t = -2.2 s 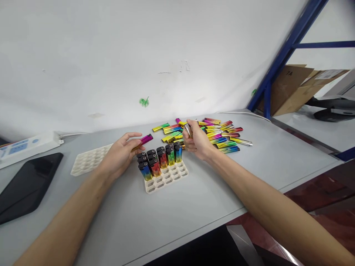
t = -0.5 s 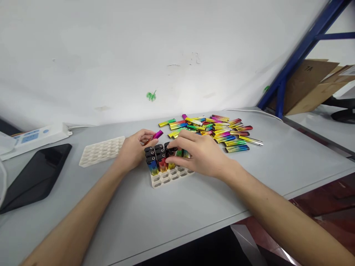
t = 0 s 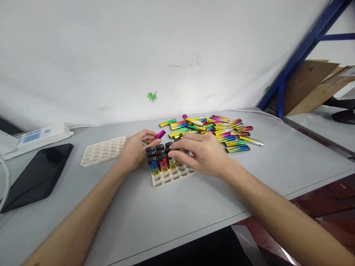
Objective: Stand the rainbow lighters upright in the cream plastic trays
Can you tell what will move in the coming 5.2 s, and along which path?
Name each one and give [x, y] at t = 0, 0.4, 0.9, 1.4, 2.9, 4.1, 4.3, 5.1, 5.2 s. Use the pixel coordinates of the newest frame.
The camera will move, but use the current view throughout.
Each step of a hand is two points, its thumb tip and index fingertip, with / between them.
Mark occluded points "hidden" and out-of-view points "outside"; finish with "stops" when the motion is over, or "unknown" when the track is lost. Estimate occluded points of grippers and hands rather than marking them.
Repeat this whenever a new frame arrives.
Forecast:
magenta and gold lighter: [159, 137] [160, 134] [168, 133] [202, 127] [199, 129] [180, 155] stops
left hand: [163, 140]/[158, 138] [161, 133]/[162, 134] [168, 145]/[165, 132] [160, 141]/[159, 140] [153, 154]/[159, 144] stops
right hand: [168, 154]/[173, 155] [182, 126]/[180, 131] [176, 131]/[173, 130] [203, 105]/[200, 117] [197, 119]/[192, 125] [177, 156]/[181, 148] [178, 156]/[183, 148] [245, 142]/[252, 150] [242, 145]/[251, 152]

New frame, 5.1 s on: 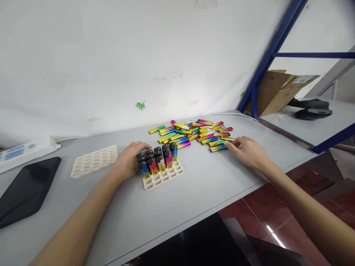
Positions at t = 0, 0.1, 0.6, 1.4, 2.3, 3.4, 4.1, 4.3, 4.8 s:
blue and gold lighter: [219, 148] [219, 148] [206, 149] [210, 146] [198, 133] [196, 136] [184, 149] [179, 154] [175, 157]
right hand: [225, 142]/[232, 148] [223, 145]/[232, 151] [214, 152]/[216, 145] [207, 137]/[211, 139] [190, 124]/[192, 133] [190, 127]/[197, 142] [181, 149]/[187, 152] [177, 156]/[180, 150] [176, 158]/[184, 157]

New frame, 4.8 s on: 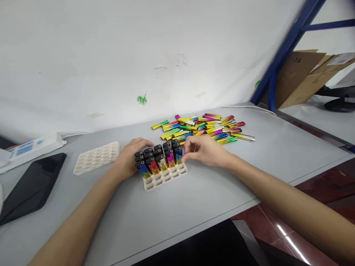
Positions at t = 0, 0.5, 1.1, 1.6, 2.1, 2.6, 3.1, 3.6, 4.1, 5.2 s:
green and gold lighter: [230, 140] [230, 140] [226, 131] [204, 139] [199, 142] [208, 138] [214, 136] [214, 136] [185, 171] [143, 179]
right hand: [178, 157]/[188, 156] [215, 134]/[226, 138] [228, 121]/[226, 126] [205, 133]/[210, 134] [200, 139]/[206, 142] [212, 118]/[207, 140] [212, 122]/[218, 141] [211, 123]/[216, 141] [184, 172]/[189, 169] [146, 181]/[142, 173]

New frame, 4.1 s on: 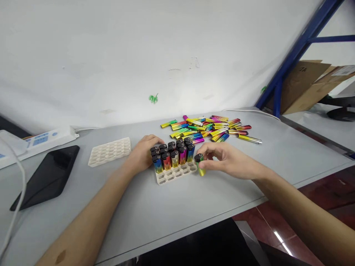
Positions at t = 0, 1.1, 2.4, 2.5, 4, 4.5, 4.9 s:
green and gold lighter: [200, 165] [158, 172] stops
silver and gold lighter: hidden hidden [217, 124] [217, 124] [223, 127] [222, 128] [220, 131]
right hand: [198, 167]/[201, 165] [160, 175]/[157, 166] [211, 131]/[218, 115] [211, 130]/[216, 117] [222, 115]/[224, 133] [220, 117]/[222, 134] [218, 117]/[211, 131]

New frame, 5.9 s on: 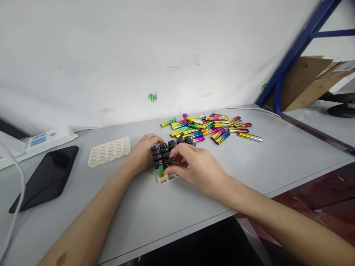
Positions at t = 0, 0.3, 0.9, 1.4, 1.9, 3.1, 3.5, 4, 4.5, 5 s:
blue and gold lighter: [223, 137] [223, 137] [223, 137] [225, 138] hidden [220, 129] [218, 130] [212, 134] [206, 147] [183, 162]
right hand: [166, 172]/[172, 161] [166, 170]/[172, 161] [214, 139]/[223, 138] [217, 138]/[229, 132] unknown

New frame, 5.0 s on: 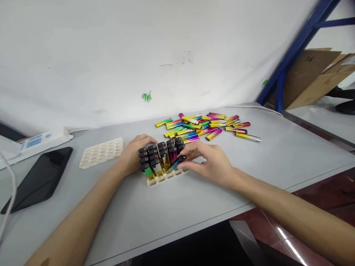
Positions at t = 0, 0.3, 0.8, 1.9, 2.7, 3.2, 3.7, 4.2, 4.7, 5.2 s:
blue and gold lighter: [175, 164] [170, 164] stops
magenta and gold lighter: [214, 134] [214, 134] [210, 133] [212, 127] [218, 132] [217, 131] [214, 132] [193, 148] [181, 160] [176, 161]
right hand: [178, 168]/[183, 157] [171, 169]/[172, 164] [201, 132]/[204, 132] [205, 127]/[205, 129] [216, 117]/[216, 135] [214, 118]/[215, 135] [214, 116]/[207, 133] [195, 144]/[197, 144] [184, 163]/[187, 154] [192, 148]/[187, 143]

